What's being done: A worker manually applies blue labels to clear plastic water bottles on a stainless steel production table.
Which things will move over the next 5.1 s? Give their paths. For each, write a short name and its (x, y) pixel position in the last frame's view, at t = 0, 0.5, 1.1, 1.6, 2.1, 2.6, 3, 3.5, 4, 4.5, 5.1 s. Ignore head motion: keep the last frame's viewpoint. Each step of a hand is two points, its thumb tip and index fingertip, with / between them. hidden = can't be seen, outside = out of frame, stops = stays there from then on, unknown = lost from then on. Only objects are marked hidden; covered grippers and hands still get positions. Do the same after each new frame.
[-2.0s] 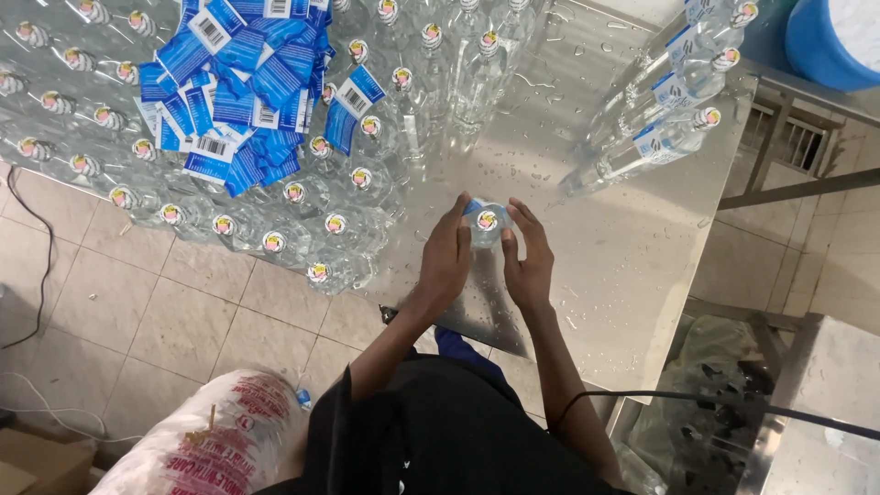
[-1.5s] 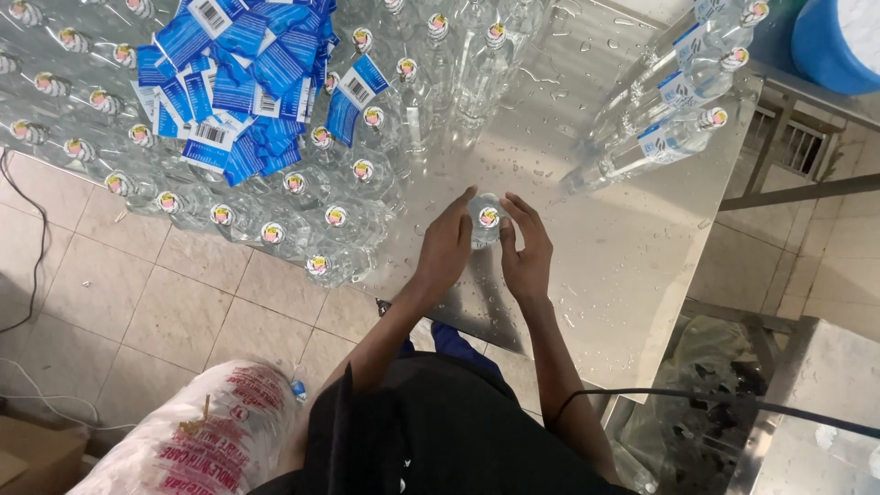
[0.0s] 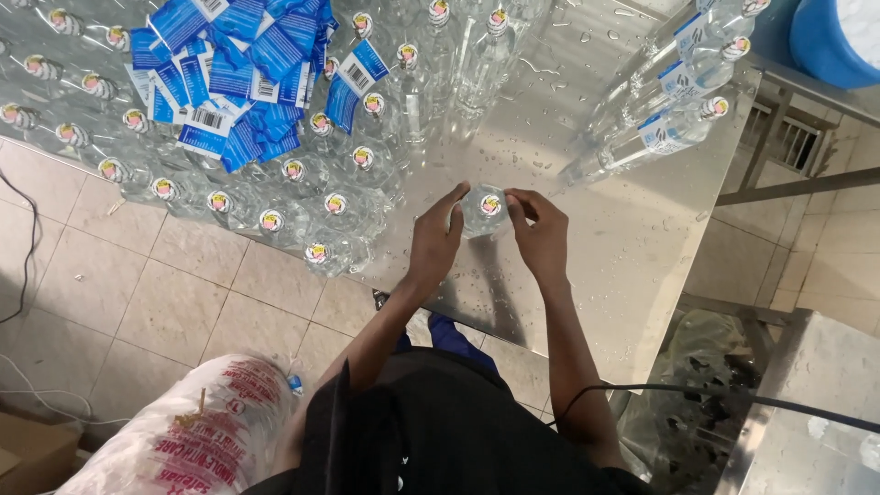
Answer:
clear plastic water bottle: (483, 213) (483, 216) (481, 214) (477, 214) (472, 214) (474, 217) (474, 216) (623, 180) stops
clear plastic water bottle: (337, 252) (337, 252) (337, 252) (337, 252) (337, 252) (337, 252) (337, 252) (337, 252) (337, 252) (358, 265) (444, 235)
blue sleeve label: (480, 214) (480, 219) (473, 217) (467, 217) (456, 217) (458, 218) (461, 217) (624, 176) stops
blue sleeve label: (353, 84) (353, 84) (353, 84) (353, 84) (353, 84) (353, 84) (353, 84) (353, 84) (353, 84) (353, 71) (393, 148)
left hand: (458, 205)/(466, 181) (463, 198)/(483, 182) (459, 222)/(465, 183) (453, 214)/(458, 189) (460, 226)/(457, 208) (450, 227)/(448, 222) (445, 227)/(445, 216) (411, 302)/(419, 292) (213, 255)/(225, 235) (339, 134)/(353, 111) (342, 114)/(352, 97)
right hand: (509, 197)/(505, 190) (507, 194)/(497, 186) (512, 218)/(505, 190) (511, 197)/(503, 184) (512, 204)/(502, 189) (496, 236)/(506, 200) (453, 228)/(492, 203) (588, 183)/(647, 179) (334, 297)/(373, 232) (341, 278)/(377, 242) (425, 248)/(478, 213)

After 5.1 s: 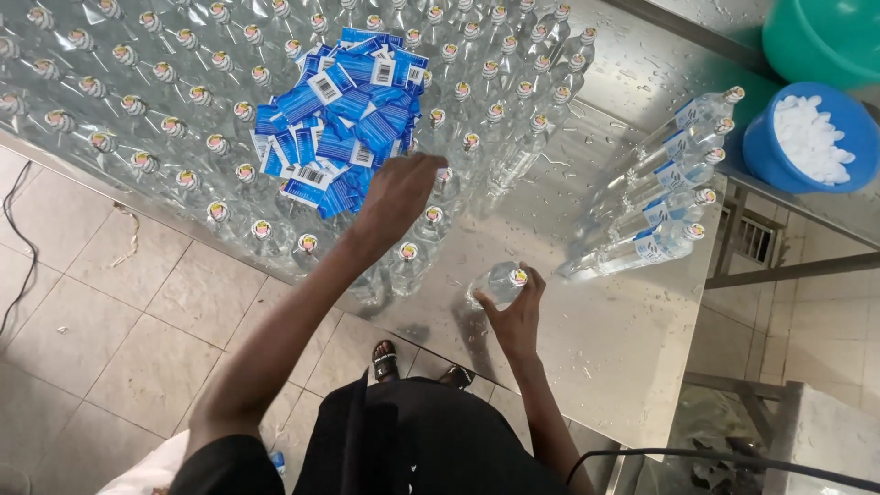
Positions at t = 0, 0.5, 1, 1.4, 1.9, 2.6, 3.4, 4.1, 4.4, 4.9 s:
blue sleeve label: (466, 209) (502, 269) (518, 305) (513, 288) (515, 309) (517, 308) (511, 321) (508, 311) (500, 313) (502, 354)
left hand: (430, 179)/(442, 166) (485, 247)/(488, 240) (521, 267)/(524, 301) (515, 286)/(512, 267) (514, 281)/(512, 287) (520, 286)/(514, 287) (517, 299)/(493, 308) (469, 299)/(471, 287) (494, 318)/(502, 291) (489, 321)/(488, 326)
right hand: (476, 298)/(526, 269) (520, 257)/(514, 257) (531, 272)/(534, 293) (533, 272)/(536, 272) (522, 295)/(525, 280) (532, 298)/(524, 291) (519, 309)/(516, 303) (522, 307)/(519, 304) (507, 306)/(503, 300) (537, 343)/(528, 342)

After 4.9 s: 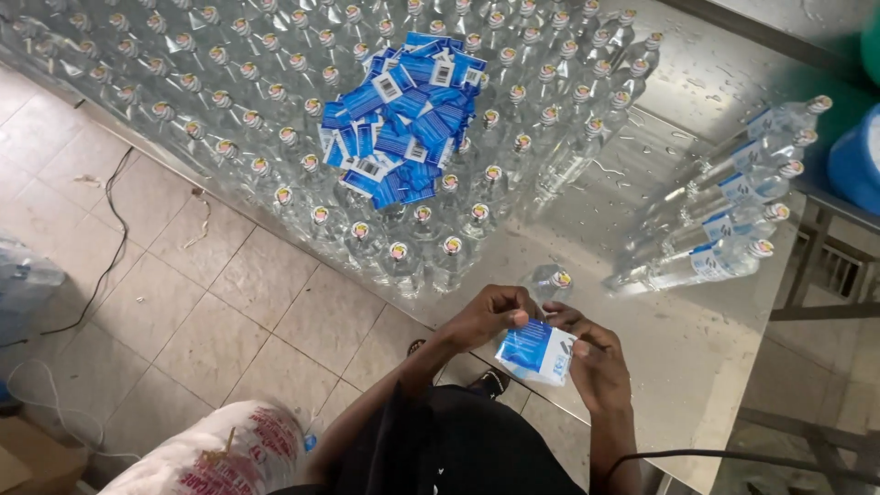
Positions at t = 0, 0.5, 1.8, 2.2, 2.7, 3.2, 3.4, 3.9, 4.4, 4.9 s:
blue sleeve label: (538, 352) (543, 356) (564, 277) (566, 280) (562, 280) (559, 284) (557, 284) (555, 287) (549, 289) (539, 296)
left hand: (526, 317)/(526, 323) (554, 353)/(548, 338) (539, 282)/(548, 263) (535, 277)/(546, 256) (530, 275)/(540, 257) (531, 273)/(540, 259) (533, 272)/(541, 257) (531, 274)/(540, 261) (524, 277)/(533, 262) (548, 305)/(528, 289)
right hand: (575, 344)/(566, 342) (554, 372)/(555, 365) (565, 311)/(563, 302) (568, 302)/(572, 296) (569, 302)/(579, 285) (567, 306)/(576, 290) (566, 306)/(575, 291) (543, 315)/(574, 290) (531, 314)/(575, 287) (517, 303)/(551, 281)

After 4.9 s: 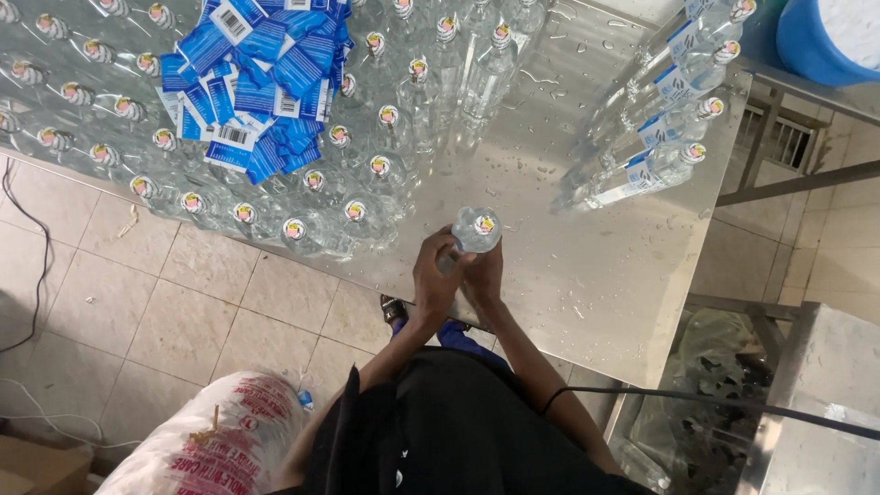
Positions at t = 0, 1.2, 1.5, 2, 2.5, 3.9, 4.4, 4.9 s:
clear plastic water bottle: (472, 235) (618, 224) (636, 216) (619, 213) stops
clear plastic water bottle: (369, 223) (369, 223) (369, 223) (369, 223) (415, 240) (467, 230) stops
blue sleeve label: (462, 245) (615, 221) (636, 216) (628, 212) stops
blue sleeve label: (231, 146) (231, 146) (231, 146) (231, 146) (223, 136) (439, 274) (452, 267) (461, 249)
left hand: (474, 252)/(453, 237) (468, 250)/(468, 246) (459, 290)/(467, 278) (236, 182)/(233, 152) (209, 158)/(214, 142) (424, 231)/(450, 235) (426, 216)/(447, 265) (465, 243)/(455, 239)
right hand: (451, 249)/(483, 219) (573, 222)/(641, 234) (584, 220)/(650, 234) (333, 249)/(380, 196) (387, 247)/(442, 227) (401, 297)/(420, 290) (466, 247)/(476, 269) (462, 261)/(477, 244)

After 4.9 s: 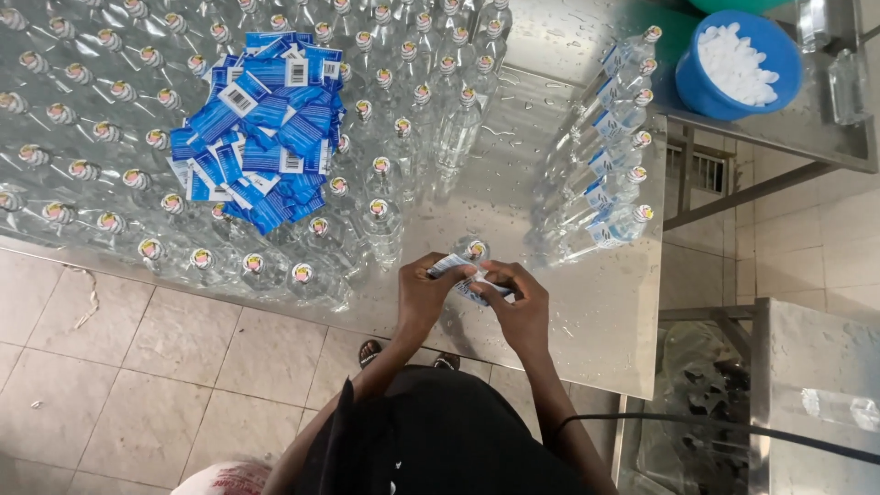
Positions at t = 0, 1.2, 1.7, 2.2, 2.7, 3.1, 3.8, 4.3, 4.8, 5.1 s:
blue sleeve label: (467, 278) (469, 294) (468, 305) (477, 256) stops
left hand: (474, 268)/(464, 267) (470, 283)/(458, 269) (464, 304)/(473, 271) (466, 244)/(464, 224) (453, 243)/(471, 226) (469, 231)/(486, 222) (463, 246)/(485, 220) (465, 239)/(482, 227) (462, 240)/(475, 222) (453, 254)/(456, 228)
right hand: (474, 284)/(485, 267) (473, 283)/(475, 280) (490, 281)/(477, 290) (498, 244)/(485, 248) (501, 247)/(491, 248) (492, 266)/(492, 267) (485, 273)/(485, 266) (490, 279)/(495, 274) (488, 280)/(490, 271) (497, 256)/(490, 244)

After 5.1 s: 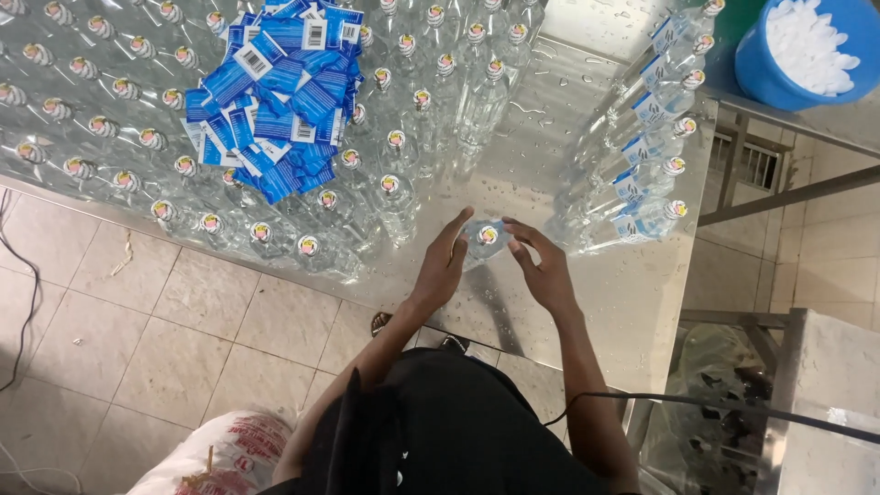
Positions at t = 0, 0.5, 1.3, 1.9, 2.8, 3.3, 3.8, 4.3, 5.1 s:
left hand: (462, 236)/(468, 208) (469, 240)/(470, 213) (463, 243)/(461, 215) (467, 243)/(463, 213) (470, 222)/(474, 218) (471, 252)/(468, 214) (465, 244)/(463, 215) (465, 229)/(472, 216) (477, 258)/(471, 222)

